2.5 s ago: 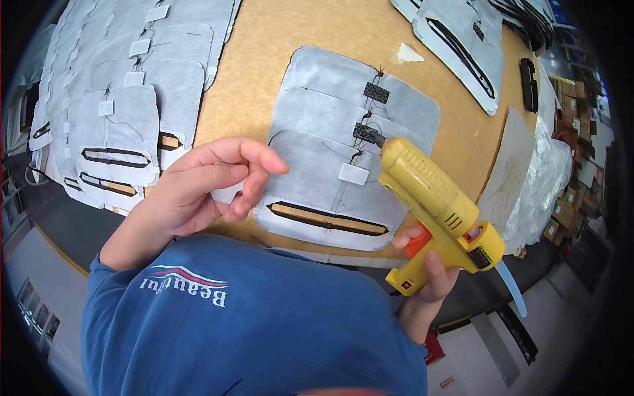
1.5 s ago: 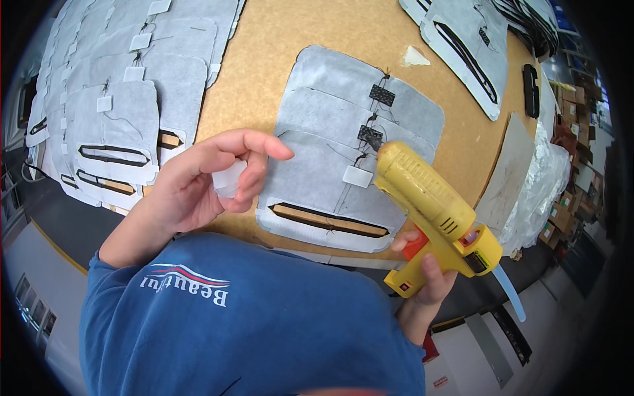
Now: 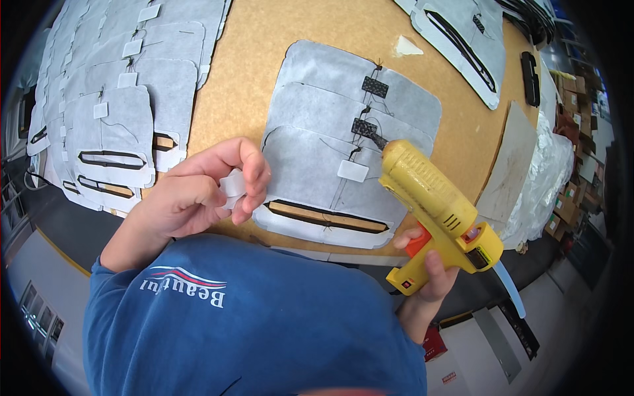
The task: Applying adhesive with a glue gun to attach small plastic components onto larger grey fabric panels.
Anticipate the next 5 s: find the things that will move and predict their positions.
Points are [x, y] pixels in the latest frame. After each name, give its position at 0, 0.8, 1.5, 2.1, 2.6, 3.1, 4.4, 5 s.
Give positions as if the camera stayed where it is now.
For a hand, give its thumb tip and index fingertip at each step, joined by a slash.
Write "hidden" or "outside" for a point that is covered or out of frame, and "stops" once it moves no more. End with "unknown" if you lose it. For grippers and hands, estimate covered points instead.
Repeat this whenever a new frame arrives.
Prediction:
yellow hot glue gun: [439, 213] [504, 220] [489, 226] [492, 219] stops
small white rectangular patch: [233, 184] [242, 197] [277, 254] [328, 198] [366, 154] [369, 124] stops
left hand: [216, 206]/[246, 182] [232, 223]/[284, 179] [275, 245]/[299, 249] [316, 222]/[342, 225] [329, 172]/[342, 158] [326, 143]/[352, 123] [327, 140]/[362, 126] [321, 142]/[357, 130]
right hand: [428, 254]/[429, 213] [501, 235]/[493, 218] [477, 238]/[475, 237] [351, 231]/[351, 225] [373, 159]/[377, 163] [375, 130]/[381, 142] [362, 161]/[381, 127] [357, 164]/[371, 131]

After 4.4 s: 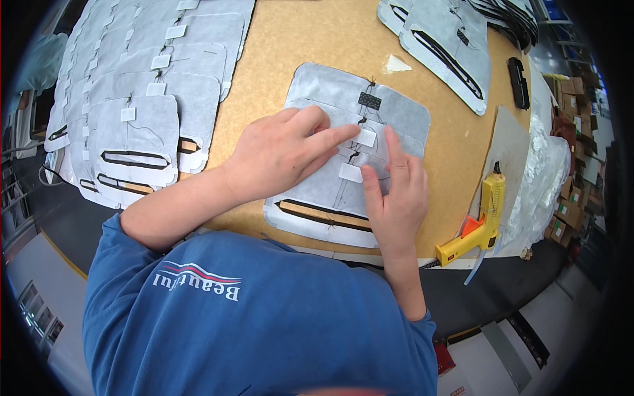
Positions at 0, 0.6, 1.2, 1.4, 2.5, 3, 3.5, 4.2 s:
yellow hot glue gun: [487, 218] [487, 218] [487, 218] [483, 218] [527, 261] [467, 175] [457, 171] [443, 167]
left hand: [330, 149]/[359, 135] [325, 150]/[356, 139] [326, 147]/[351, 115] [317, 149]/[333, 102] [309, 147]/[320, 163] [311, 106]/[317, 86] [305, 114]/[312, 88] [305, 114]/[313, 87]
right hand: [361, 167]/[377, 136] [357, 170]/[368, 140] [472, 199]/[478, 193] [464, 234]/[466, 253] [497, 276]/[512, 240] [452, 216]/[459, 172] unknown

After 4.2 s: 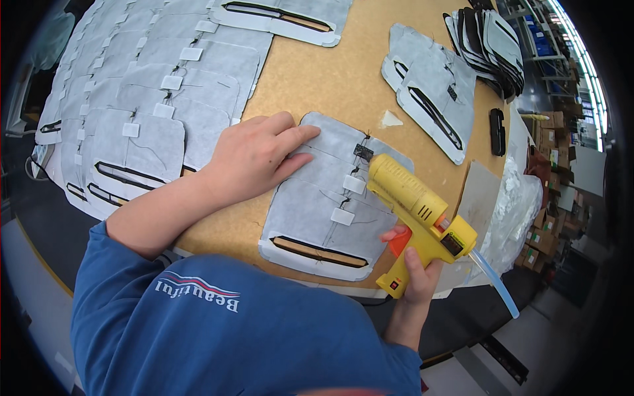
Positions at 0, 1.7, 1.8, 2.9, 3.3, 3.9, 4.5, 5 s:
small white rectangular patch: hidden hidden hidden hidden hidden hidden [280, 139] [258, 135]
left hand: [304, 158]/[315, 134] [303, 155]/[316, 134] [303, 155]/[316, 134] [303, 154]/[315, 134] [304, 154]/[316, 133] [297, 166]/[320, 140] [273, 166]/[297, 136] [254, 137]/[261, 130]

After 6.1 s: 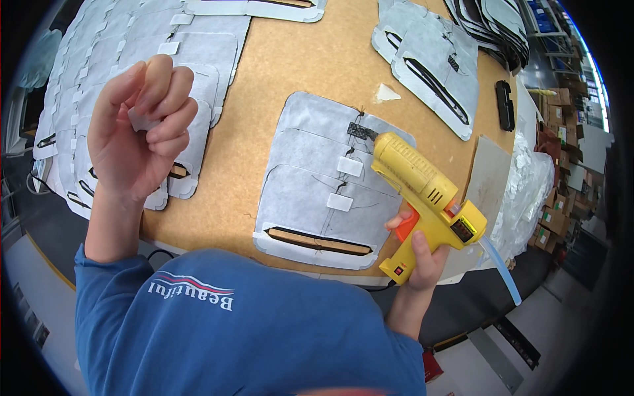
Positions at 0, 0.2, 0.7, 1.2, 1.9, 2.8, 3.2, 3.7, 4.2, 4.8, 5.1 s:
yellow hot glue gun: [429, 196] [436, 201] [481, 222] [478, 228] [472, 228] stops
small white rectangular patch: [142, 119] hidden hidden hidden [309, 242] [383, 160] [356, 122] [359, 128] [361, 129] stops
left hand: [135, 62]/[133, 112] [139, 105]/[156, 146] [308, 283]/[262, 254] [257, 224]/[267, 226] [296, 257]/[331, 212] [312, 165]/[330, 172] [331, 127]/[337, 117] [332, 142]/[349, 134] [332, 145]/[350, 135] [329, 146]/[357, 135] [329, 143]/[355, 131]
right hand: [411, 233]/[425, 198] [433, 237]/[433, 205] [480, 237]/[472, 216] [480, 248]/[478, 243] [324, 257]/[343, 251] [394, 164]/[393, 168] [364, 121]/[371, 134] [370, 128]/[378, 140] [362, 164]/[371, 134] [359, 164]/[380, 134] [355, 165]/[374, 133]

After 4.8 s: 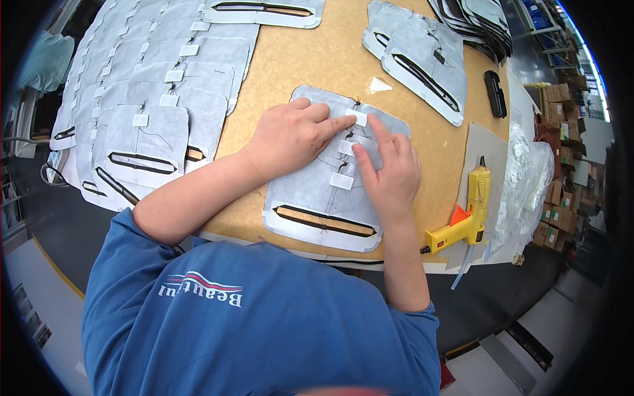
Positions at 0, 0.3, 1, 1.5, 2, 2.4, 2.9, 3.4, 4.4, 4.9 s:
set of three overlapping grey fabric panels: [332, 170] [332, 170] [332, 170] [332, 170] [334, 170] [334, 161] [248, 45] stops
small white rectangular patch: [346, 148] [346, 148] [346, 148] [346, 148] [349, 148] [352, 141] [256, 21] stops
small white rectangular patch: [357, 118] [359, 117] [351, 113] [354, 116] [355, 115] [362, 111] [258, 0] stops
grey fabric panel with black-edged slot: [425, 70] [425, 70] [425, 70] [425, 70] [425, 70] [425, 70] [425, 70] [425, 70] [429, 46] [399, 95]
left hand: [328, 132]/[353, 121] [327, 130]/[350, 117] [313, 78]/[304, 72] [309, 87]/[299, 82] [292, 101]/[282, 110] [294, 137]/[287, 135] [210, 28]/[212, 27] [208, 30]/[201, 22] [262, 203]/[289, 204] [253, 179]/[266, 205]
right hand: [356, 149]/[373, 119] [353, 149]/[368, 119] [348, 145]/[357, 119] [357, 144]/[365, 122] [371, 135]/[385, 113] [396, 137]/[404, 115] [407, 139]/[413, 118] [394, 141]/[404, 126] [448, 67]/[449, 72] [416, 119]/[422, 113]

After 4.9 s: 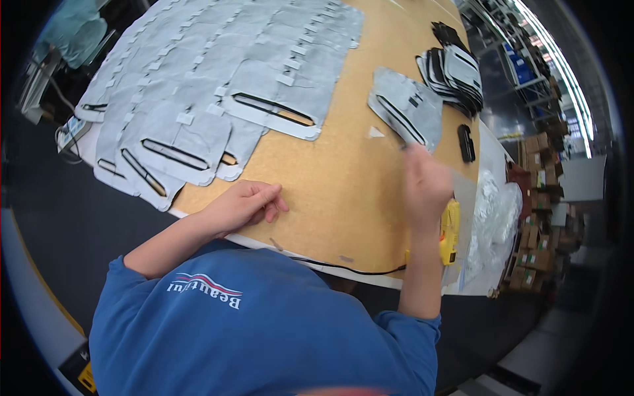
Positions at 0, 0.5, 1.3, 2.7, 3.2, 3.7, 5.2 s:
grey fabric panel with black-edged slot: [391, 143] [343, 203] [357, 176] stops
grey fabric panel with black-edged slot: [406, 107] [409, 106] [374, 185] [337, 217] [345, 209] [351, 208] [351, 208]
grey fabric panel with black-edged slot: hidden hidden [411, 111] [411, 111] [411, 111] [413, 110] [319, 244]
left hand: [279, 187]/[284, 211] [296, 200]/[286, 203] [278, 166]/[291, 194] [305, 180]/[310, 159] [312, 178]/[320, 161] [304, 171]/[312, 158] [292, 220]/[297, 214]
right hand: [402, 156]/[407, 153] [400, 137]/[411, 126] [388, 214]/[390, 198] [374, 210]/[379, 210] [379, 202]/[385, 201] [405, 144]/[419, 134] [364, 239]/[368, 231]

